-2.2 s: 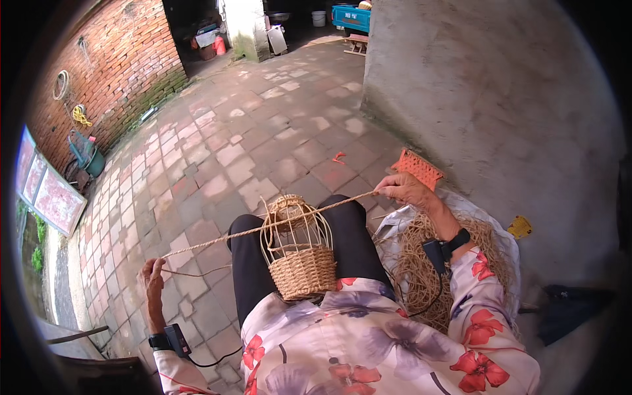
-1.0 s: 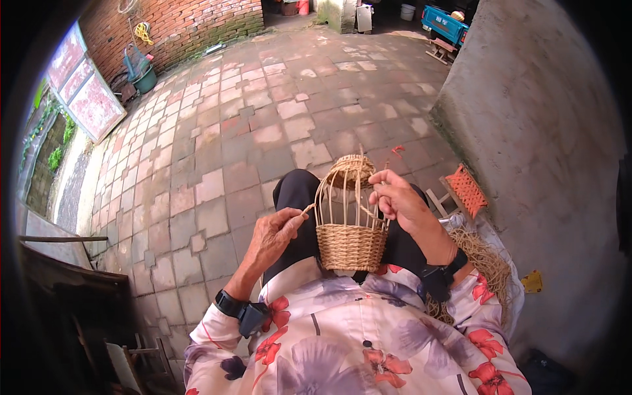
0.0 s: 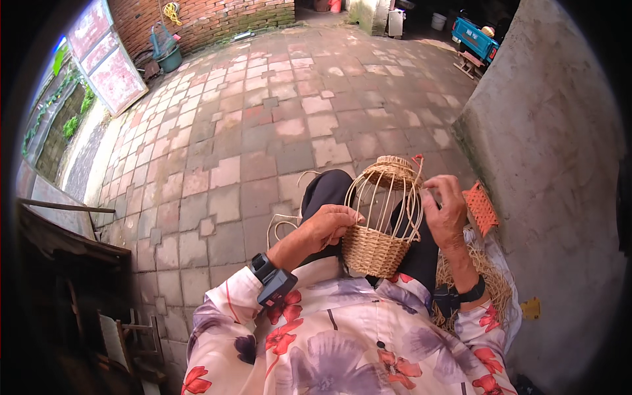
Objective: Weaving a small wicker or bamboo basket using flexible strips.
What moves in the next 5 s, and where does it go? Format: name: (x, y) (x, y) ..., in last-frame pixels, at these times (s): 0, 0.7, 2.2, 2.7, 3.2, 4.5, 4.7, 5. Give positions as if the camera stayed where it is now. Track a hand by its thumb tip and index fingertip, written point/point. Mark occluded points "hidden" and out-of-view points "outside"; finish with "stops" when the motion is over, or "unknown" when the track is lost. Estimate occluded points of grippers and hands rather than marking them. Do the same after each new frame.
long twisted straw strand: (359, 217) (390, 206) (389, 215) (365, 221) (375, 219) (389, 225) (392, 225) (384, 228)
left hand: (354, 220)/(361, 222) (377, 222)/(376, 221) (376, 203)/(378, 200) (358, 223)/(354, 222) (368, 213)/(369, 207) (381, 227)/(379, 222) (381, 222)/(379, 220) (381, 226)/(376, 225)
right hand: (419, 199)/(423, 189) (404, 209)/(400, 205) (402, 216)/(402, 213) (395, 229)/(391, 214) (385, 222)/(384, 218) (402, 219)/(402, 218) (404, 230)/(402, 225) (396, 237)/(395, 230)

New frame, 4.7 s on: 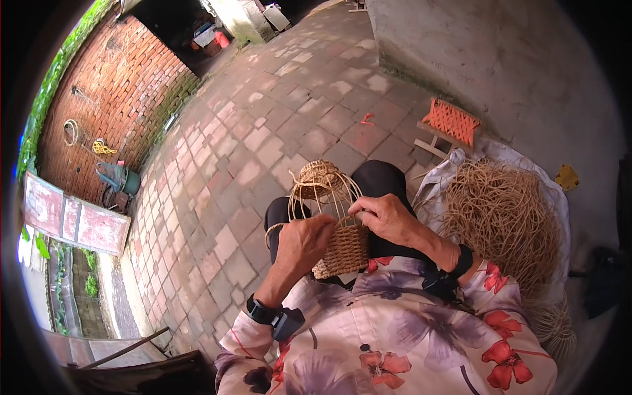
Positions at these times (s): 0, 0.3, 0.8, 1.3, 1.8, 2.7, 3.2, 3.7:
partly woven wicker basket: (334, 225) (331, 229) (328, 232) (331, 237) (331, 235) (334, 234) (336, 233) (329, 238)
long twisted straw strand: (344, 220) (338, 227) (328, 226) (325, 236) (334, 233) (337, 235) (347, 229) (338, 228)
left hand: (329, 226)/(328, 223) (334, 228)/(332, 227) (329, 224)/(326, 234) (328, 236)/(330, 242) (326, 235)/(332, 238) (325, 242)/(323, 240) (337, 233)/(336, 231) (336, 222)/(342, 213)
right hand: (360, 215)/(356, 212) (353, 229)/(348, 224) (334, 234)/(340, 226) (331, 235)/(335, 232) (345, 233)/(345, 226) (349, 232)/(354, 227) (356, 227)/(356, 220) (347, 231)/(350, 225)

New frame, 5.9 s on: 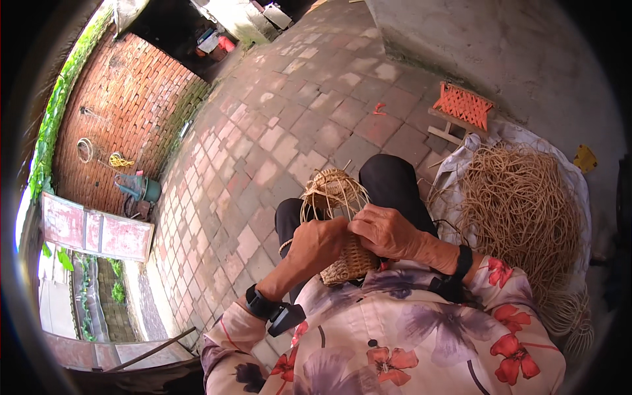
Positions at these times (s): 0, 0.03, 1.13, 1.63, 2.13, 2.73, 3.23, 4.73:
long twisted straw strand: (349, 226) (349, 226) (351, 226) (352, 226) (344, 229) (339, 232) (345, 234) (333, 235)
left hand: (340, 234)/(341, 229) (338, 234)/(340, 229) (344, 228)/(340, 227) (342, 227)/(343, 226) (337, 228)/(339, 227) (316, 235)/(324, 227) (329, 242)/(329, 238) (321, 245)/(322, 239)
right hand: (361, 233)/(361, 228) (360, 233)/(361, 228) (361, 231)/(362, 225) (360, 225)/(363, 220) (360, 230)/(361, 226) (362, 230)/(362, 227) (366, 234)/(361, 230) (344, 225)/(341, 212)

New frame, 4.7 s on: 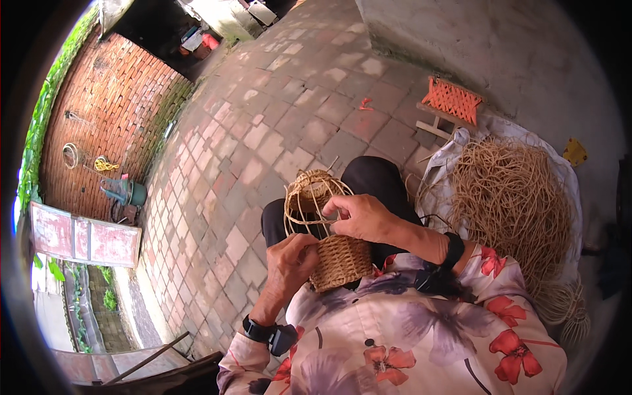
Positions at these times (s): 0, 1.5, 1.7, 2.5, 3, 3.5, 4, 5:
long twisted straw strand: (324, 237) (324, 232) (324, 231) (317, 229) (311, 223) (319, 216) (299, 217) (299, 220)
left hand: (312, 248)/(313, 242) (316, 238)/(314, 228) (318, 237)/(316, 227) (314, 246)/(316, 239) (314, 249)/(315, 242) (315, 220)/(316, 200) (303, 239)/(301, 225) (299, 244)/(299, 237)
right hand: (335, 226)/(331, 213) (334, 234)/(336, 227) (333, 232)/(335, 225) (331, 232)/(331, 226) (333, 229)/(335, 224) (336, 234)/(334, 231) (337, 223)/(330, 219) (330, 226)/(321, 230)

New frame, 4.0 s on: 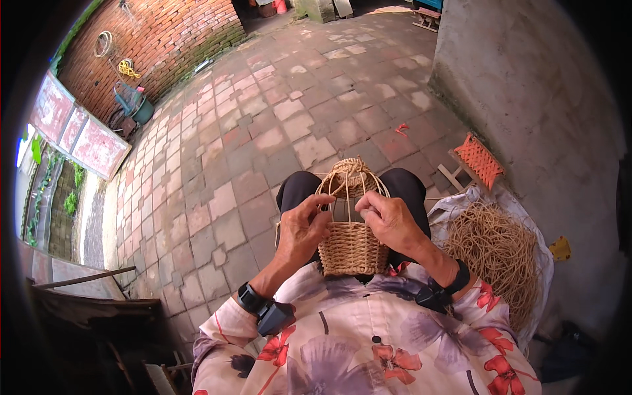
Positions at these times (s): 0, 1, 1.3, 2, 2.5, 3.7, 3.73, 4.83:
long twisted straw strand: (334, 195) (329, 199) (333, 203) (299, 200) (316, 200) (367, 177) (368, 177) (317, 222)
left hand: (329, 217)/(332, 204) (320, 221)/(323, 215) (326, 228)/(326, 220) (318, 221)/(315, 214) (303, 206)/(298, 196) (360, 189)/(362, 159) (358, 188)/(360, 157) (309, 216)/(312, 224)
right hand: (368, 216)/(362, 209) (358, 216)/(347, 217) (372, 233)/(358, 233) (356, 219)/(359, 191) (354, 220)/(354, 180) (364, 217)/(365, 177) (364, 216)/(366, 176) (365, 211)/(367, 174)

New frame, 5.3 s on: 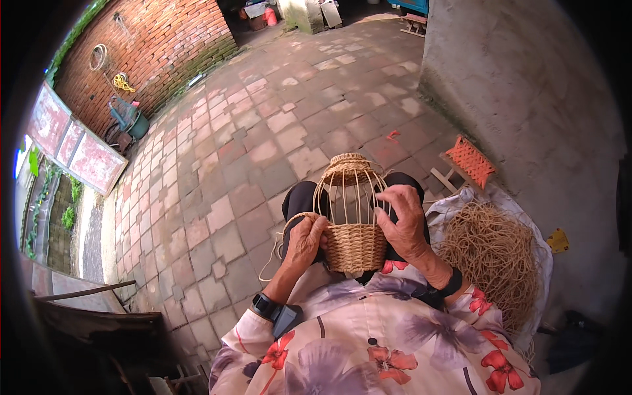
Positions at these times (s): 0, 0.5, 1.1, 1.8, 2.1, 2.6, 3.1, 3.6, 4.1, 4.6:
long twisted straw strand: (301, 215) (290, 218) (290, 221) (324, 217) (306, 188) (320, 202) (304, 192) (302, 197) (338, 186) (305, 205)
left hand: (321, 215)/(325, 225) (344, 189)/(346, 177) (340, 220)/(350, 203) (311, 213)/(316, 215) (329, 210)/(325, 200) (299, 229)/(297, 214) (250, 218)/(245, 206) (284, 214)/(285, 209) (331, 205)/(331, 197) (277, 222)/(278, 220)
right hand: (382, 210)/(381, 192) (363, 237)/(355, 221) (359, 203)/(365, 192) (377, 201)/(375, 192) (380, 201)/(379, 192) (389, 194)/(388, 190) (391, 195)/(391, 188) (355, 188)/(355, 183) (368, 199)/(367, 194) (384, 201)/(385, 198)

